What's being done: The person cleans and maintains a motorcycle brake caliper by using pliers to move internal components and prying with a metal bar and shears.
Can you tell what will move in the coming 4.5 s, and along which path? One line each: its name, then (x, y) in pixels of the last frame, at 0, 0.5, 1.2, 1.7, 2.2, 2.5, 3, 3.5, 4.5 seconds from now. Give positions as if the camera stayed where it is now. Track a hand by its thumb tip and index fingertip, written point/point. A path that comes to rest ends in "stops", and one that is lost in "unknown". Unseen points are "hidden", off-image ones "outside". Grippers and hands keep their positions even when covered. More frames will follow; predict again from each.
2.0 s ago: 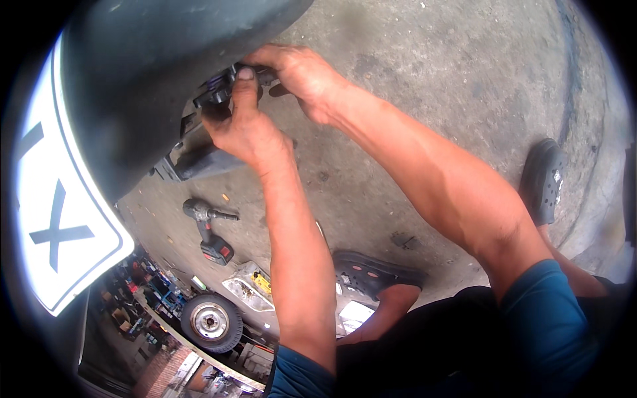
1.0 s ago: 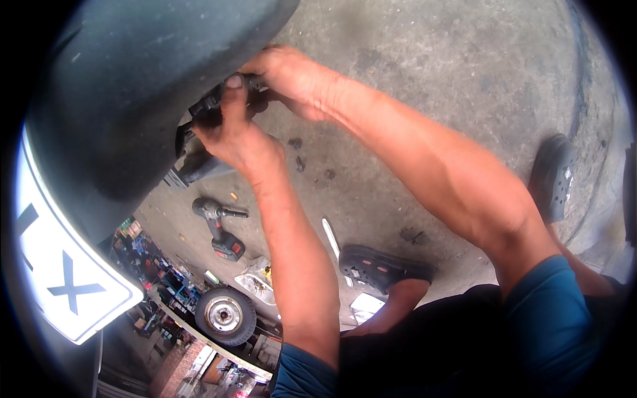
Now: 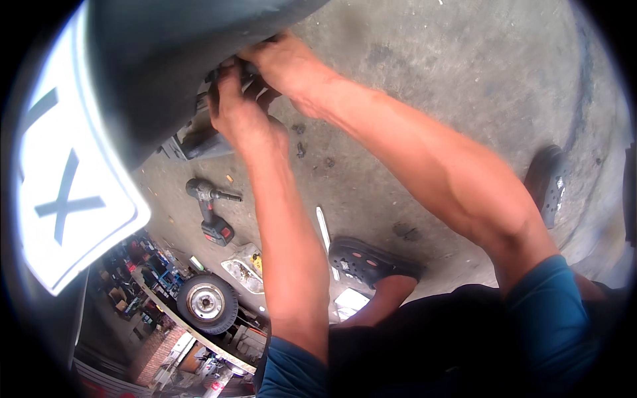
black and purple brake caliper: (239, 73) (269, 67) (286, 63) (281, 41) (257, 28) (255, 43) (257, 34) (249, 42) (241, 67)
left hand: (227, 66)/(226, 58) (224, 87)/(218, 82) (113, 143)/(113, 144) (116, 134)/(122, 133) (223, 229)/(228, 225) (351, 195)/(325, 187) (351, 197)/(331, 194) (308, 147)/(284, 154) (248, 59)/(239, 59)
right hand: (235, 48)/(231, 47) (248, 44)/(246, 48) (257, 32)/(258, 35) (234, 27)/(237, 36) (212, 19)/(218, 28) (207, 27)/(212, 39) (233, 20)/(225, 33) (237, 29)/(234, 39) (282, 34)/(278, 36)

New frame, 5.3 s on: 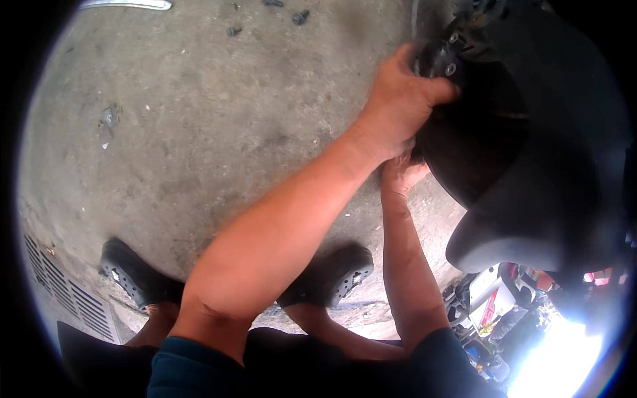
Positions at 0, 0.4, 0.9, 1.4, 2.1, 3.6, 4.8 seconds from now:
black and purple brake caliper: (438, 62) (435, 64) (435, 63) (446, 67) (446, 67) (433, 65) (377, 62)
left hand: (458, 89)/(444, 51) (452, 89)/(440, 50) (450, 87)/(438, 49) (456, 89)/(432, 44) (459, 89)/(430, 64) (460, 94)/(440, 53) (355, 102)/(381, 36)
right hand: (407, 132)/(431, 126) (403, 136)/(427, 126) (402, 135)/(427, 131) (390, 144)/(409, 134) (396, 152)/(410, 144) (403, 140)/(419, 133) (404, 136)/(412, 129)

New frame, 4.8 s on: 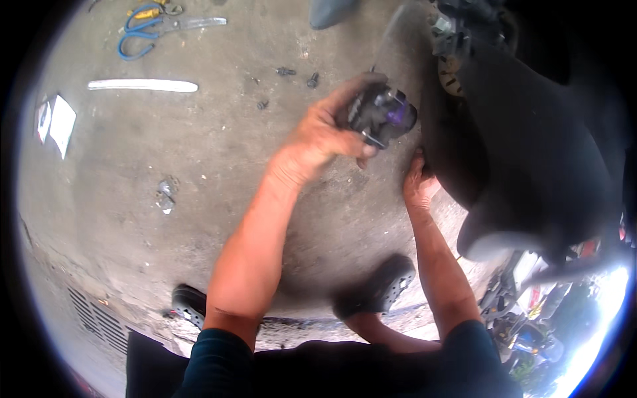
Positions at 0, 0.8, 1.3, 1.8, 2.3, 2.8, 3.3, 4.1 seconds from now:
black and purple brake caliper: (381, 114) (330, 103) (331, 102) (327, 105) (329, 103) (328, 105) (327, 109) (332, 102)
left hand: (372, 154)/(379, 87) (320, 125)/(305, 90) (321, 116)/(306, 95) (297, 130)/(300, 101) (323, 159)/(325, 117) (346, 172)/(329, 121) (329, 176)/(320, 122) (305, 126)/(299, 100)
right hand: (419, 155)/(425, 147) (354, 72)/(335, 65) (345, 75)/(332, 67) (346, 78)/(334, 69) (354, 81)/(333, 76) (352, 82)/(331, 77) (352, 85)/(330, 81) (359, 82)/(332, 73)

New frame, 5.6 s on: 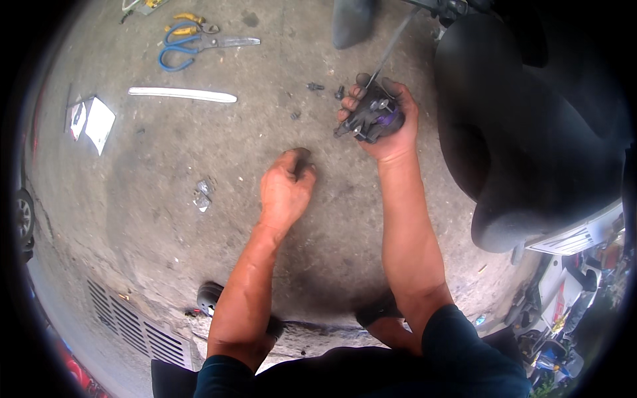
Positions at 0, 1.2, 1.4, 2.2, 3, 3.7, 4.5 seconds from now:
black and purple brake caliper: (373, 116) (357, 112) (360, 110) (364, 120) (358, 114) stops
blue-handled shears: (199, 46) (199, 46) (199, 46) (203, 50) (289, 209) (312, 190) (319, 174)
left hand: (309, 167)/(305, 154) (394, 174)/(392, 163) (395, 173)/(388, 165) (172, 59)/(182, 42) (281, 251)/(278, 232) (309, 233)/(306, 224) (317, 213)/(311, 196)
right hand: (394, 83)/(366, 78) (378, 88)/(359, 84) (378, 89)/(363, 88) (388, 94)/(365, 87) (380, 90)/(360, 82) (381, 92)/(358, 81) (375, 96)/(357, 84)

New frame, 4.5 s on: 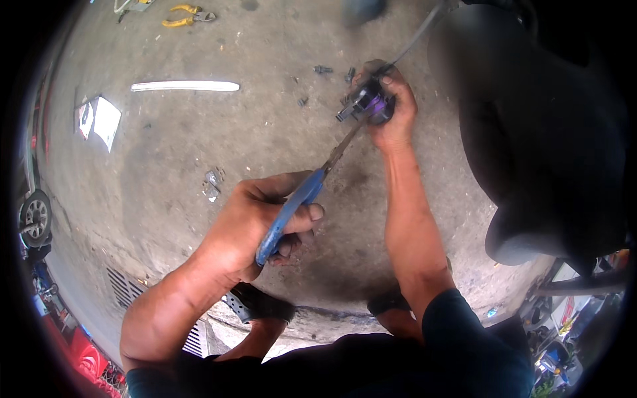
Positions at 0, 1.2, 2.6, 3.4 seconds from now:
blue-handled shears: (320, 175) (318, 175) (343, 193) (316, 184)
left hand: (320, 215)/(318, 191) (310, 206)/(313, 190) (343, 220)/(338, 191) (312, 214)/(313, 193)

